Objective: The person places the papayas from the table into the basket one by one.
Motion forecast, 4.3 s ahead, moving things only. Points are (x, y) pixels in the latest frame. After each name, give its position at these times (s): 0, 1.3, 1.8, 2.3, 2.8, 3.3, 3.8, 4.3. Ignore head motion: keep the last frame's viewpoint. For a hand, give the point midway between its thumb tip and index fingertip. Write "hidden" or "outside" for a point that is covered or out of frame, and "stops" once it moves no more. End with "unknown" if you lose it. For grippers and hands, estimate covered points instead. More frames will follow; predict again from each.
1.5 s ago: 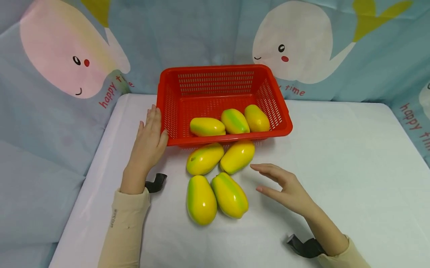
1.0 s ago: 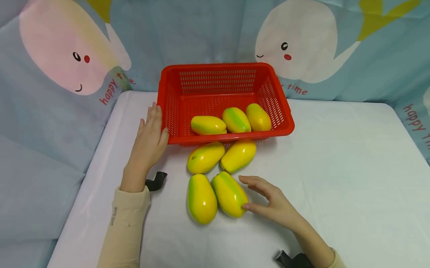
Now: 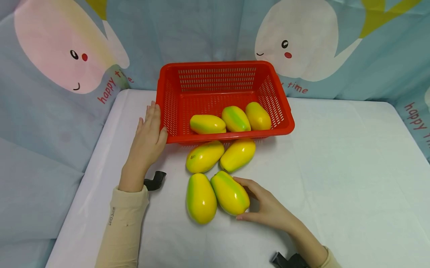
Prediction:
yellow-green papaya: (230, 194) (232, 192) (232, 191) (233, 191) (234, 191) (235, 189) (237, 187) (236, 178)

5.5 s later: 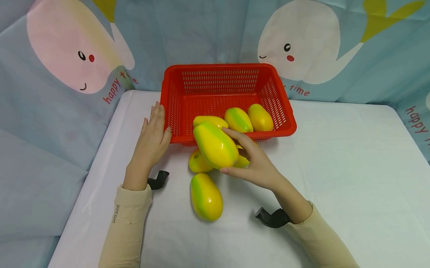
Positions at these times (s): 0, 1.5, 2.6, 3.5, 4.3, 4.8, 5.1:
yellow-green papaya: (216, 145) (197, 115) (185, 122) (189, 121) stops
right hand: (217, 150) (194, 114) (190, 116) (208, 116) (238, 139) (254, 149) (258, 148)

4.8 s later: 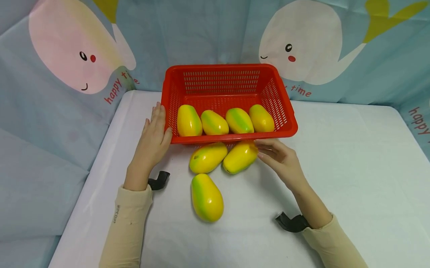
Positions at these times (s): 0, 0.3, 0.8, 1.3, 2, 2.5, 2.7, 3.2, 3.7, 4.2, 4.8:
yellow-green papaya: (241, 157) (241, 157) (241, 157) (241, 156) (241, 159) (240, 160) (239, 160) (239, 160) (239, 161) (240, 165) (240, 166)
right hand: (254, 149) (259, 149) (259, 149) (256, 150) (255, 151) (252, 154) (251, 154) (250, 156) (247, 158) (245, 162) (243, 164)

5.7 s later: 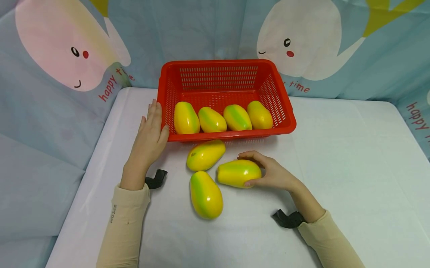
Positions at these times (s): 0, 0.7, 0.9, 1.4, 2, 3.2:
yellow-green papaya: (239, 173) (238, 183) (241, 178) (254, 145) (263, 75) hidden
right hand: (237, 172) (232, 185) (235, 179) (251, 143) (261, 68) unknown

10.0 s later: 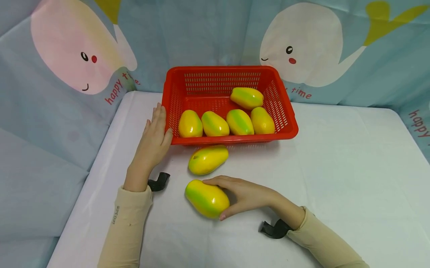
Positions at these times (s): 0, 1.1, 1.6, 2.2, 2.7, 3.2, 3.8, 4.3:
yellow-green papaya: (207, 199) (208, 199) (207, 203) (208, 203) (208, 203) (210, 199) (214, 191) (218, 184)
right hand: (206, 202) (205, 204) (204, 208) (203, 208) (203, 207) (205, 203) (211, 194) (215, 188)

